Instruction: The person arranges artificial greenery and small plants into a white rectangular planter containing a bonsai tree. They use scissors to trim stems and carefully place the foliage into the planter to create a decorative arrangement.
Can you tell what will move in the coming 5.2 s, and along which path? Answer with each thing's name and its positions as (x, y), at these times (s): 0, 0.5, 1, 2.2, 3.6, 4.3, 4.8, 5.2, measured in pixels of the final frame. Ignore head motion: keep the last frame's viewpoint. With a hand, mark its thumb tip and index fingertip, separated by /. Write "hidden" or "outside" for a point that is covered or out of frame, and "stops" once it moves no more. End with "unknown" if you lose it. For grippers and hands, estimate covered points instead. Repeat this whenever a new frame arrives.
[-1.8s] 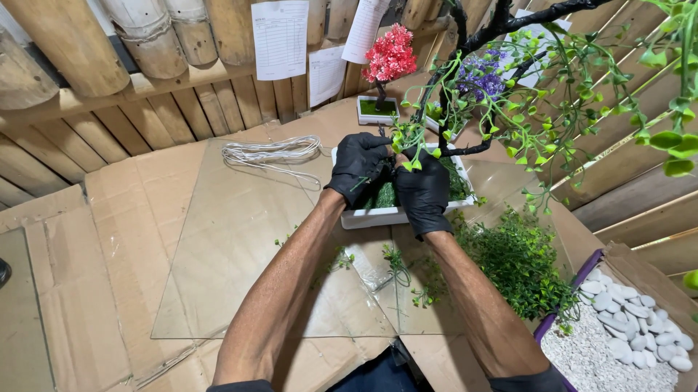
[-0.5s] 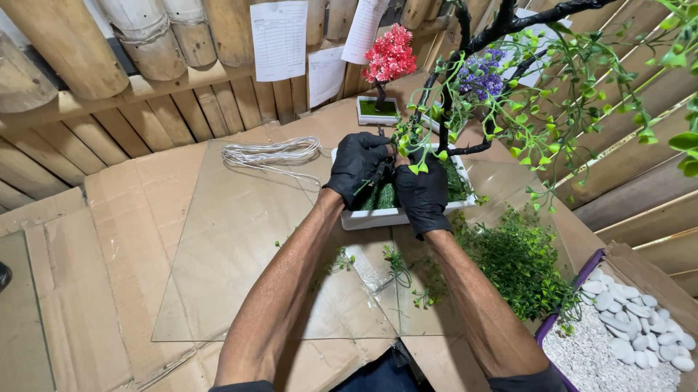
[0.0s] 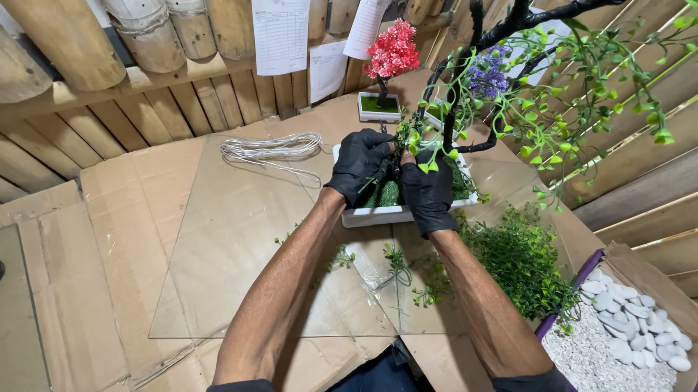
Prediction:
short leafy green sprig: (397, 264) (397, 264) (397, 264) (397, 264) (435, 280) (417, 318) (403, 319) (391, 321)
left hand: (397, 145)/(395, 136) (396, 145)/(396, 136) (394, 148)/(396, 140) (356, 204)/(376, 181) (362, 207)/(380, 189) (416, 341)/(417, 331) (398, 345)/(394, 335) (384, 336)/(378, 327)
right hand: (400, 146)/(419, 149) (398, 142)/(419, 150) (401, 156)/(417, 156) (442, 303)/(445, 289) (426, 293)/(419, 296) (412, 332)/(423, 313) (402, 335)/(403, 329) (394, 340)/(398, 326)

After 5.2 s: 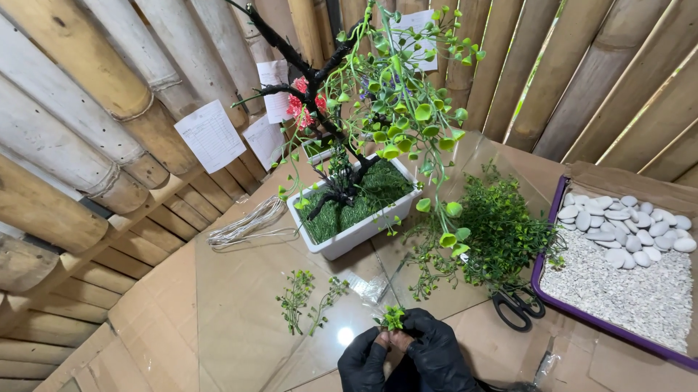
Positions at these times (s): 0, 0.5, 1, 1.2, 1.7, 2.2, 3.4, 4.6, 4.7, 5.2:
short leafy green sprig: (393, 319) (387, 326) (382, 306) (382, 307) (371, 290) (366, 279) (364, 280) (266, 240) (257, 209) hidden
left hand: (386, 334)/(381, 329) (389, 337)/(392, 330) (389, 329)/(395, 332) (391, 329)/(396, 332) (385, 314)/(397, 322) (378, 309)/(391, 327) (378, 307)/(390, 324) (289, 254)/(293, 256) (279, 222)/(281, 226) (315, 184)/(308, 179)
right hand: (396, 335)/(399, 321) (404, 339)/(402, 326) (401, 330)/(402, 319) (404, 332)/(403, 318) (409, 309)/(403, 300) (397, 309)/(395, 301) (400, 301)/(394, 293) (391, 260)/(389, 249) (381, 232)/(380, 221) (350, 192)/(346, 182)

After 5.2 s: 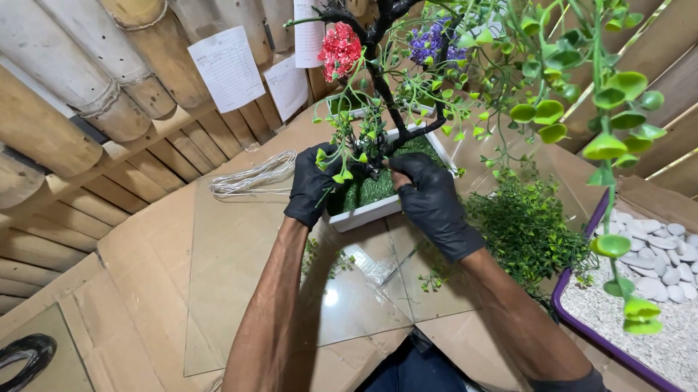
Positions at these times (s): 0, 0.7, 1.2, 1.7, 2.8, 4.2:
left hand: (343, 151)/(335, 144) (353, 150)/(351, 149) (357, 151)/(352, 150) (357, 150)/(353, 149) (351, 148)/(351, 148) (352, 148)/(349, 149)
right hand: (388, 171)/(386, 159) (374, 155)/(374, 147) (363, 154)/(365, 151) (373, 151)/(371, 148) stops

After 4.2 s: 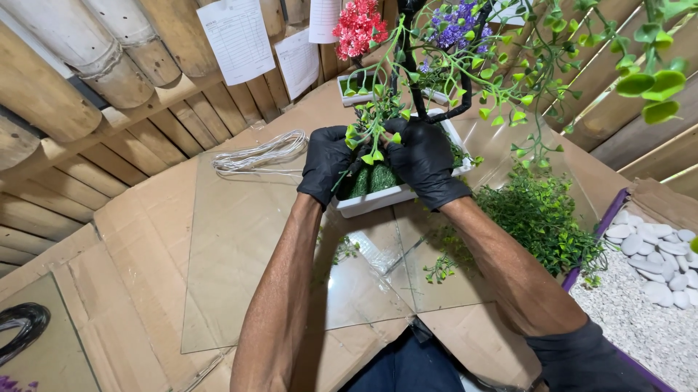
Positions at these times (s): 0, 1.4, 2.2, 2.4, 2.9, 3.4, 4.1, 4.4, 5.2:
left hand: (366, 132)/(363, 133) (364, 137)/(363, 138) (355, 143)/(354, 143) (362, 152)/(357, 143) (365, 147)/(359, 150) (362, 144)/(363, 137) (337, 144)/(333, 135) (338, 221)/(326, 211) (332, 287)/(331, 283)
right hand: (387, 136)/(386, 129) (379, 134)/(388, 125) (430, 224)/(437, 212) (453, 257)/(455, 251) (443, 268)/(444, 261) (440, 269)/(437, 261) (460, 261)/(464, 253) (458, 263)/(460, 254) (458, 272)/(455, 264)

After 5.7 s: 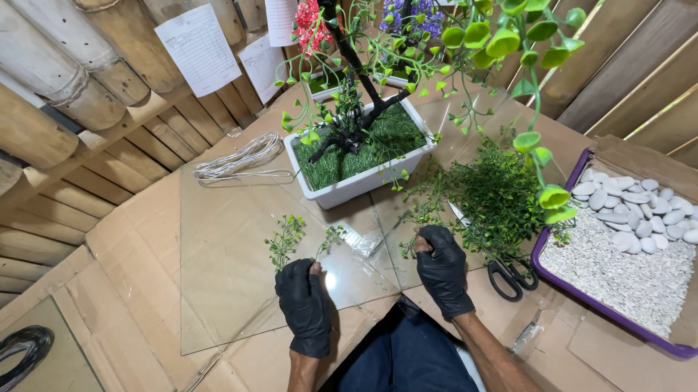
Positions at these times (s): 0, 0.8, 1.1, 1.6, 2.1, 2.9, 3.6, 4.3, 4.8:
long thin branching green sprig: (328, 242) (317, 245) (316, 250) (312, 257) (321, 246) (389, 230) (396, 230) (403, 233) (404, 230)
left hand: (314, 267)/(313, 265) (318, 273)/(320, 269) (312, 273)/(315, 270) (302, 272)/(308, 271) (325, 277)/(327, 275) (360, 292)/(343, 262) (365, 288)/(371, 287) (369, 296)/(373, 290) (373, 293)/(376, 285)
right hand: (422, 238)/(419, 231) (424, 240)/(415, 233) (422, 240)/(414, 234) (418, 240)/(411, 234) (393, 255)/(385, 251) (385, 247)/(380, 248) (393, 257)/(387, 273) (378, 282)/(378, 286) (381, 279)/(379, 279)

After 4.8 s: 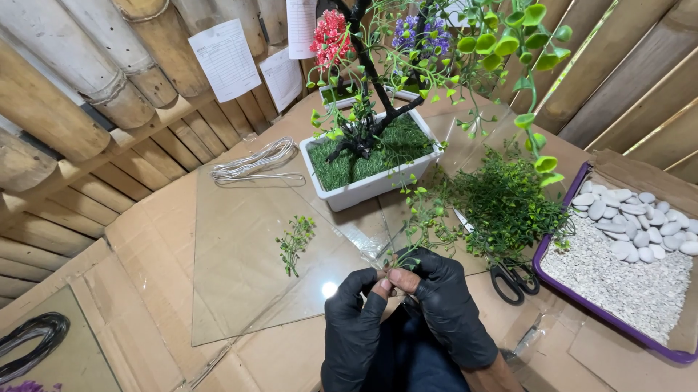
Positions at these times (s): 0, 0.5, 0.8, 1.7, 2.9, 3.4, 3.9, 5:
long thin branching green sprig: (414, 229) (416, 219) (418, 223) (411, 220) (427, 233) (429, 243) (432, 244) (433, 249)
right hand: (392, 272)/(391, 272) (393, 272)/(386, 248) (385, 268)/(390, 282) (399, 265)/(397, 249) (396, 262)/(398, 264) (389, 268)/(392, 271) stops

